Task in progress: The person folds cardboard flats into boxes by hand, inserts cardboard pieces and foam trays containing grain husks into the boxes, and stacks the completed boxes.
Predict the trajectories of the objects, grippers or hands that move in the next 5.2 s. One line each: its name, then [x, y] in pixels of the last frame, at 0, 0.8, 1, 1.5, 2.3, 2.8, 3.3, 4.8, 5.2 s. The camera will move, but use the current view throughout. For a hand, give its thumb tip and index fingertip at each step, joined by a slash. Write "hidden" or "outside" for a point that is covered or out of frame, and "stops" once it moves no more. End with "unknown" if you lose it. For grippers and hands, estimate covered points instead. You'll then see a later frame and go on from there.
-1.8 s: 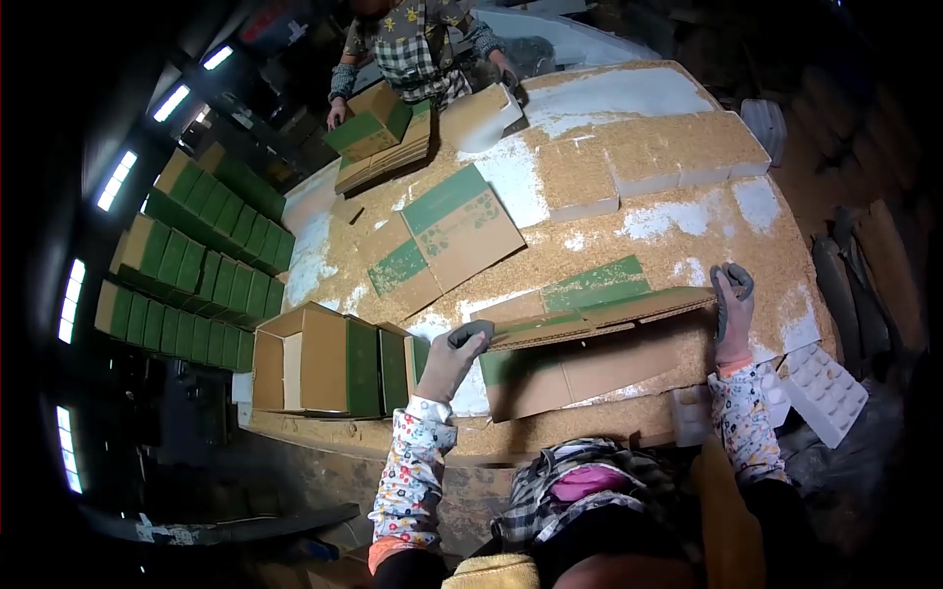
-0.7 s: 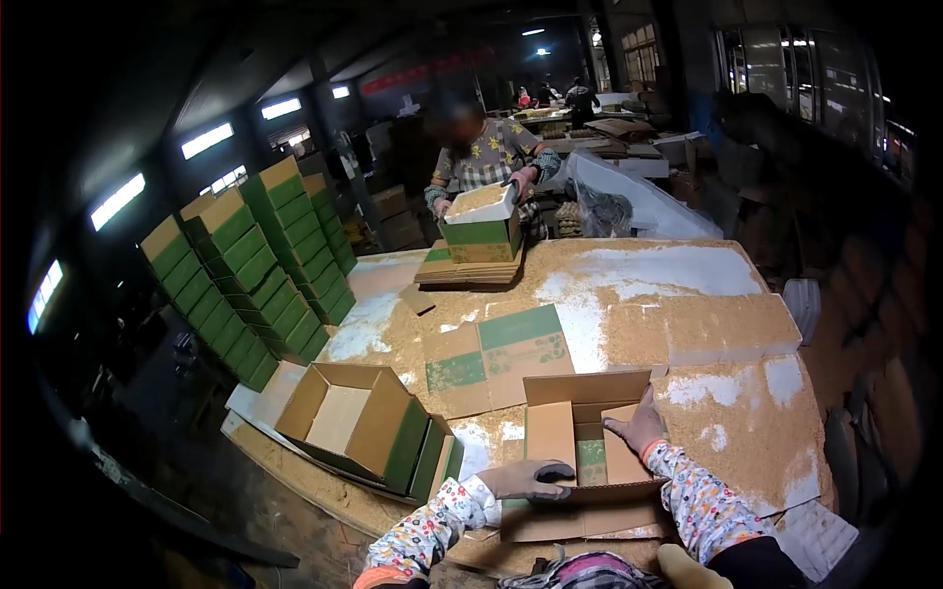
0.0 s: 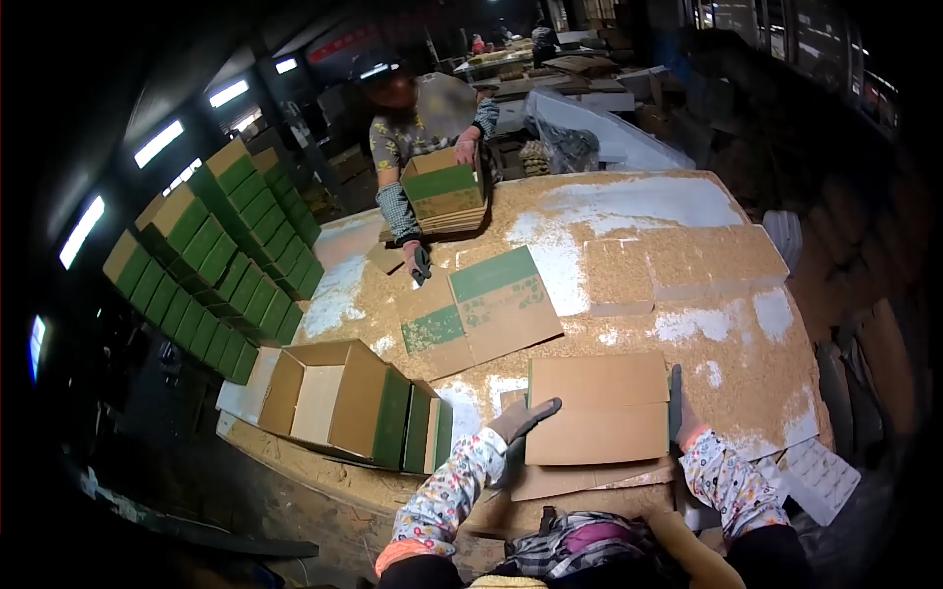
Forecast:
green and brown cardboard box: [598, 411] [588, 433] [587, 430] [593, 429] [630, 443] [584, 401] [602, 406] stops
white foam tray of grain husks: [751, 256] [751, 256] [754, 258] [787, 321] [644, 367] [625, 417] [610, 410] stops
grey woven sack: hidden hidden hidden hidden [838, 536] [838, 536] [838, 536] [848, 518] [835, 518]
left hand: [559, 413]/[554, 412] [546, 385]/[547, 368] [547, 385]/[542, 367] [548, 384]/[539, 366] [553, 337]/[570, 348] [550, 352]/[543, 346] [771, 546]/[788, 525] [838, 509]/[839, 499] [818, 523]/[814, 516]
right hand: [653, 405]/[657, 380] [752, 287]/[752, 295] [752, 275]/[747, 284] [792, 353]/[787, 355] [699, 367]/[694, 354] [662, 477]/[690, 454] outside [849, 532]/[847, 533] [821, 528]/[825, 523]

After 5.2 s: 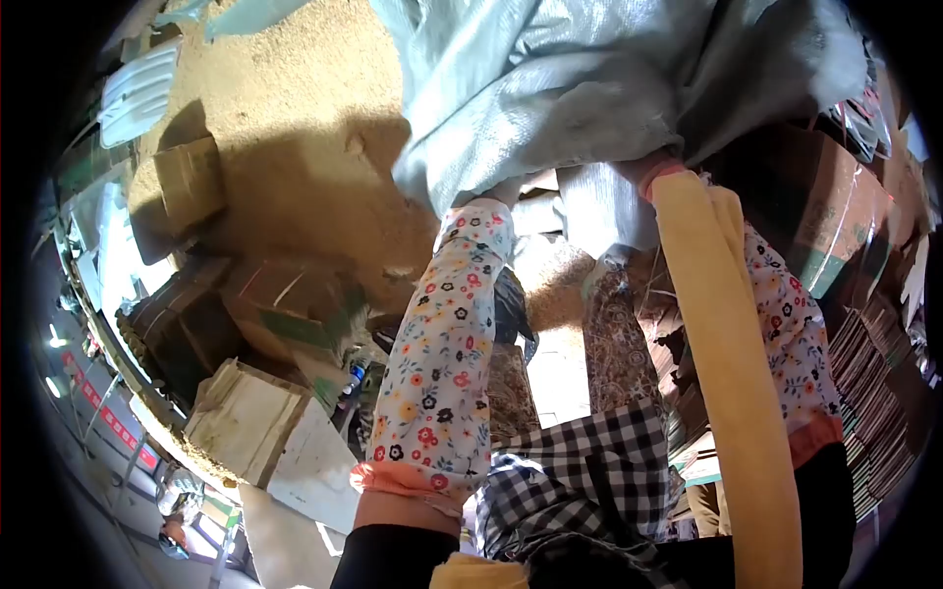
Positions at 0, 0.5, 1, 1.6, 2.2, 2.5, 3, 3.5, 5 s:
bunch of brown cardboard sheets: hidden hidden hidden outside outside [256, 584] [232, 546] [237, 526] [248, 498]
grey woven sack: [589, 88] [567, 95] [574, 107] hidden hidden hidden hidden hidden hidden
left hand: [550, 160]/[524, 148] [586, 277]/[559, 256] [593, 262]/[566, 236] outside outside outside [270, 586]/[277, 588] [265, 580]/[262, 577] [303, 553]/[301, 542]
right hand: [580, 157]/[583, 118] [637, 158]/[649, 128] [696, 173]/[708, 148] unknown

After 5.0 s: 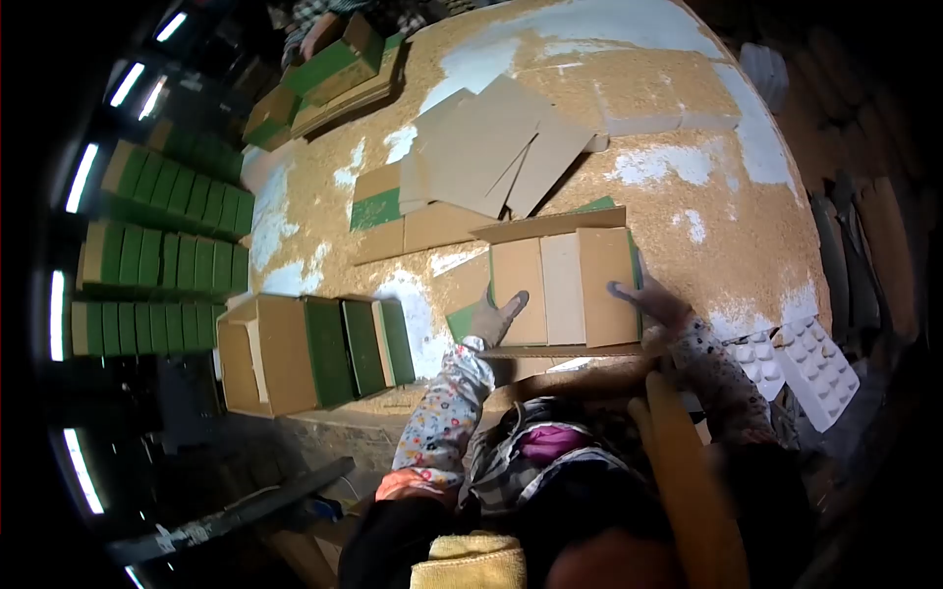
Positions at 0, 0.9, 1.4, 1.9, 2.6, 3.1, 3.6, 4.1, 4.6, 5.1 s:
green and brown cardboard box: [563, 287] [233, 355] stops
green and brown cardboard box: [471, 294] [471, 294] [547, 314] [507, 385] [427, 511] [454, 509] [525, 327] [544, 343] [535, 333] [507, 322]
left hand: [524, 296]/[507, 281] [281, 413]/[283, 407] [506, 351]/[460, 348] [255, 390]/[274, 359] [199, 445]/[196, 412] [199, 444]/[197, 409] [377, 317]/[380, 314] [522, 440]/[530, 370] [500, 307]/[464, 291] [431, 302]/[411, 276]
right hand: [611, 285]/[620, 250] [257, 356]/[298, 308] [635, 332]/[659, 308] [723, 368]/[737, 320] outside outside [681, 260]/[696, 252] [592, 264]/[643, 224] [585, 358]/[610, 292] [584, 318]/[603, 277]

